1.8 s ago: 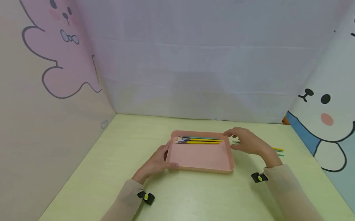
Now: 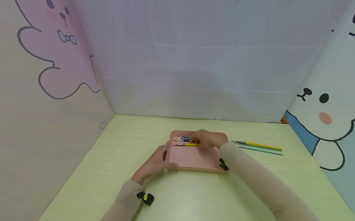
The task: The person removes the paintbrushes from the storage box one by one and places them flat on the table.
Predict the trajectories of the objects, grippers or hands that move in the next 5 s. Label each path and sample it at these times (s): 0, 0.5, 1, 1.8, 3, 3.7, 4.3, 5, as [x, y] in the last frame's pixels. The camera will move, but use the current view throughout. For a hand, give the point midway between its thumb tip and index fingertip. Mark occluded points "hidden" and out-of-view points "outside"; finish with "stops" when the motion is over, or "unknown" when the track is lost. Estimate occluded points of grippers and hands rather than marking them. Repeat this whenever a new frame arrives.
thick yellow paintbrush: [195, 145] [195, 145] [199, 142] [213, 134] [250, 145] [259, 149] stops
right hand: [195, 146] [195, 144] [199, 141] [214, 135] [249, 145] [259, 149] stops

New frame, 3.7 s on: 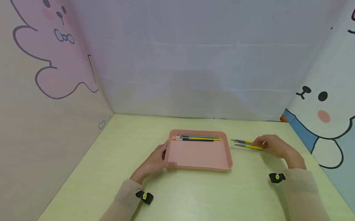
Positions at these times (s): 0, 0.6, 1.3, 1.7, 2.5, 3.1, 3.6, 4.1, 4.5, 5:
right hand: [258, 148] [258, 150] [258, 148] [258, 147] [239, 143] [222, 143] [206, 139] [194, 139] [192, 140] [192, 142]

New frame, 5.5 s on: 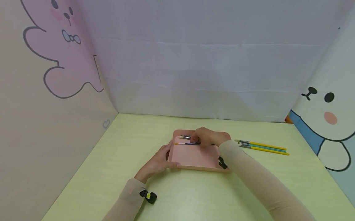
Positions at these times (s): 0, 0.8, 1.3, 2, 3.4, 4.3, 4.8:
dark blue paintbrush: [195, 144] [199, 140] [208, 136] [236, 143] [257, 146] [259, 150] [260, 151]
right hand: [196, 143] [200, 140] [212, 136] [236, 143] [260, 147] [264, 151] [265, 152]

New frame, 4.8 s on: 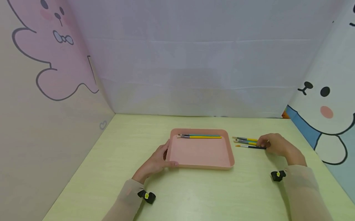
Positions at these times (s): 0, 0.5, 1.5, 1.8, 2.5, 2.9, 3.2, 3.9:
right hand: [263, 148] [262, 147] [237, 136] [227, 134] [206, 134] [202, 136] [200, 137] [199, 141]

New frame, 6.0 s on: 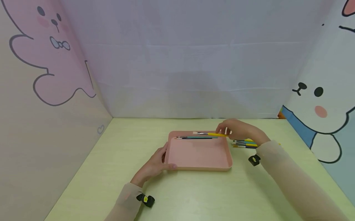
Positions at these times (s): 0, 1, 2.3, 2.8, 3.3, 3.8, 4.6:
yellow paintbrush with white bristles: hidden [257, 142] [261, 149] stops

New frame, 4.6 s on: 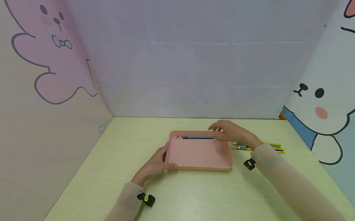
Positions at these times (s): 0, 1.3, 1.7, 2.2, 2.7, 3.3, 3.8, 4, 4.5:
thin black paintbrush: [195, 139] [195, 139] [195, 139] [195, 140] [194, 142] [193, 144] [199, 140] [204, 139] [220, 137]
right hand: [212, 133] [195, 141] [195, 143] [196, 144] [196, 143] [196, 142] [204, 139] [209, 138] [228, 138]

